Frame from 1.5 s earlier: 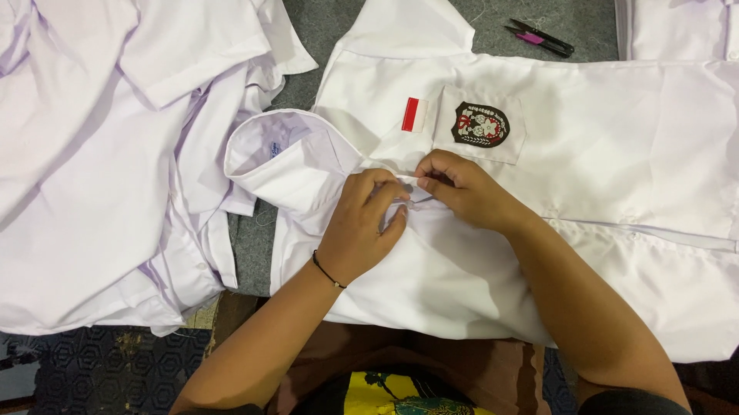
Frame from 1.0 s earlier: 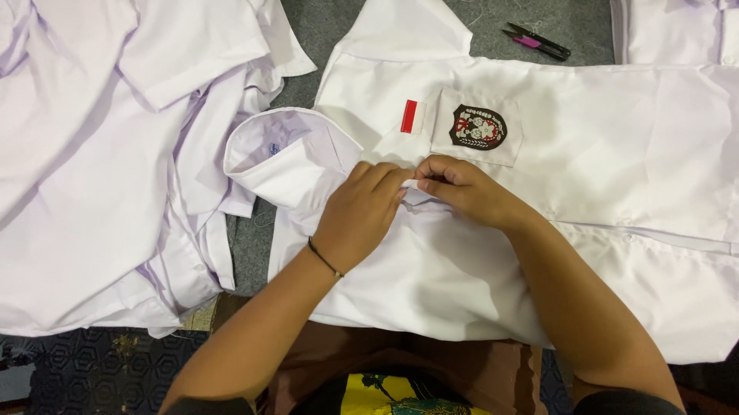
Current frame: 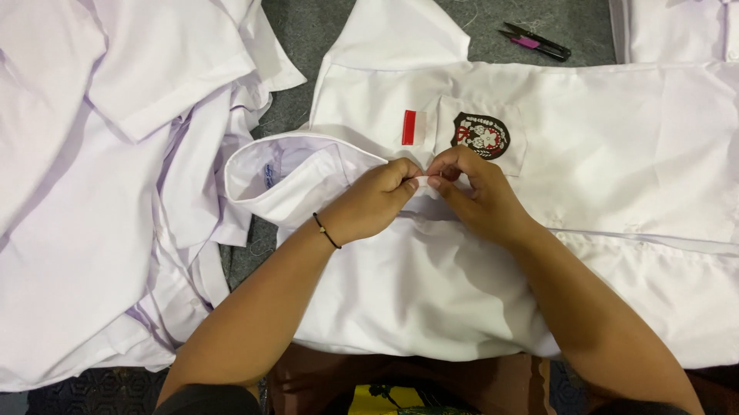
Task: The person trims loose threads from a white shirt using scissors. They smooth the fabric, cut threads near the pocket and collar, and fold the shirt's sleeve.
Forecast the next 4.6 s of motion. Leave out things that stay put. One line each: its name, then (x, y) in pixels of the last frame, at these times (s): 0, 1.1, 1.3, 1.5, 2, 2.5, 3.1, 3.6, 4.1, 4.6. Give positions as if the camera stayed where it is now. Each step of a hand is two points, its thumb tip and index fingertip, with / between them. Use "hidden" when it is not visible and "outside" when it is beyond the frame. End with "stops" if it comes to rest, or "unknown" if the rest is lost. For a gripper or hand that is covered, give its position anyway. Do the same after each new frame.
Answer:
black and magenta thread snips: (536, 43) (534, 40) (549, 38) (585, 27) (444, 226) (439, 223) (436, 223) (435, 224) (430, 229) (427, 227)
white shirt with pocket badge and flag patch: (508, 205) (504, 197) (504, 197) (503, 199) (502, 204) (497, 202) (496, 204) stops
left hand: (414, 180)/(422, 185) (419, 189)/(415, 200) (417, 185)/(414, 197) (417, 184)/(415, 196) (415, 183)/(421, 179) (414, 185)/(420, 178) (413, 184)/(420, 176) (411, 182)/(418, 169) stops
right hand: (433, 180)/(430, 171) (544, 54)/(542, 39) (563, 60)/(556, 43) (596, 47)/(594, 48) (465, 228)/(445, 239) (456, 225)/(436, 246) (448, 216)/(433, 248) (452, 223)/(429, 245) (444, 221)/(412, 238) (442, 223)/(422, 241)

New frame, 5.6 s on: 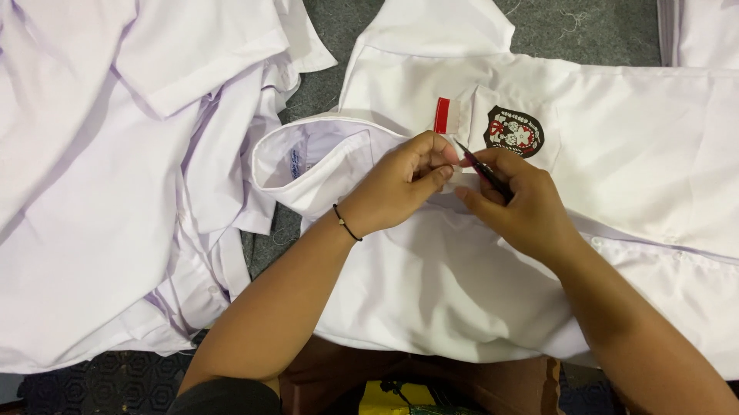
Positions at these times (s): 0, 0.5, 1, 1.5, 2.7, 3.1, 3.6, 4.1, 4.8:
black and magenta thread snips: (486, 173) (496, 167) (497, 168) (495, 169) (495, 185) (494, 184) (484, 183) stops
left hand: (447, 170)/(457, 161) (461, 191)/(463, 175) (459, 183)/(459, 179) (450, 169)/(453, 165) (439, 173)/(442, 182) (436, 171)/(439, 182) (432, 173)/(438, 183) stops
right hand: (460, 193)/(465, 173) (474, 186)/(474, 188) (475, 187)/(476, 190) (477, 188)/(477, 191) (485, 194)/(488, 164) (485, 191)/(493, 168) (479, 189)/(487, 169) (476, 188)/(483, 169) (477, 187)/(479, 169)

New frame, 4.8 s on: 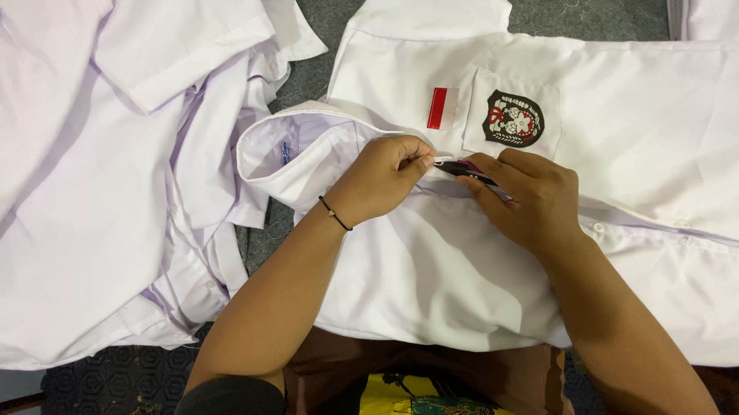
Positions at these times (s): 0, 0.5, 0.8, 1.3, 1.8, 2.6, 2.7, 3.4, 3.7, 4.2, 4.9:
black and magenta thread snips: (472, 172) (474, 172) (471, 173) (471, 174) (472, 174) (475, 174) (477, 172) (476, 180) (462, 192) (494, 180) outside
white shirt with pocket badge and flag patch: (533, 194) (533, 193) (534, 193) (533, 195) (533, 194) (533, 194) (532, 194) (534, 196) (535, 198) (538, 200) (547, 205)
left hand: (422, 160)/(432, 171) (424, 160)/(431, 171) (424, 159)/(431, 170) (424, 158)/(433, 171) (424, 157)/(431, 171) (425, 158)/(433, 169) (426, 158)/(433, 169) (433, 166)/(442, 160) (430, 166)/(440, 151) (429, 167)/(443, 155) (458, 195)/(461, 188)
right hand: (472, 176)/(473, 157) (472, 176)/(474, 158) (466, 180)/(471, 159) (470, 175)/(469, 161) (466, 179)/(472, 158) (470, 177)/(473, 160) (470, 175)/(474, 158) (452, 183)/(460, 161) (460, 180)/(451, 171) (466, 183)/(467, 174) outside/(657, 17)

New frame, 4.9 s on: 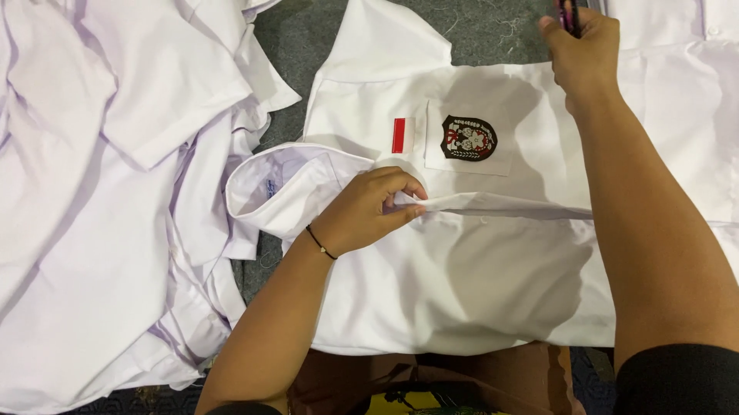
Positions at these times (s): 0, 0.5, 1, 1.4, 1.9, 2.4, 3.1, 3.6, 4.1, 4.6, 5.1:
black and magenta thread snips: (569, 16) (528, 128) (539, 161) (541, 139) (533, 140) (513, 172) stops
white shirt with pocket badge and flag patch: (497, 207) (518, 206) (530, 206) (519, 197) (506, 190) (503, 181) stops
left hand: (420, 208)/(422, 202) (451, 204)/(454, 186) (484, 199)/(484, 194) (486, 193)/(492, 183) (478, 168)/(483, 159) (479, 161)/(478, 158) (475, 156)/(480, 158) stops
right hand: (544, 24)/(565, 41) (510, 142)/(512, 158) (511, 200)/(540, 180) (505, 175)/(537, 161) (545, 144)/(538, 162) (530, 171)/(527, 181) (528, 168)/(531, 185) (526, 169)/(529, 188) (525, 169)/(525, 185) (522, 165)/(523, 186) (519, 165)/(523, 186)

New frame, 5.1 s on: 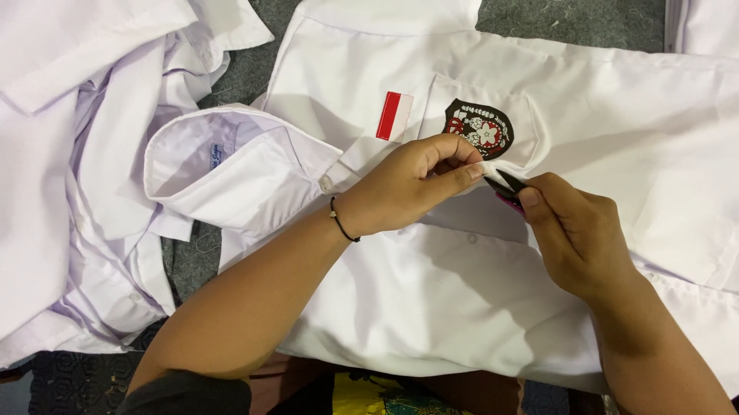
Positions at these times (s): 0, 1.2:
right hand: (533, 192)/(530, 218) (529, 184)/(504, 229)

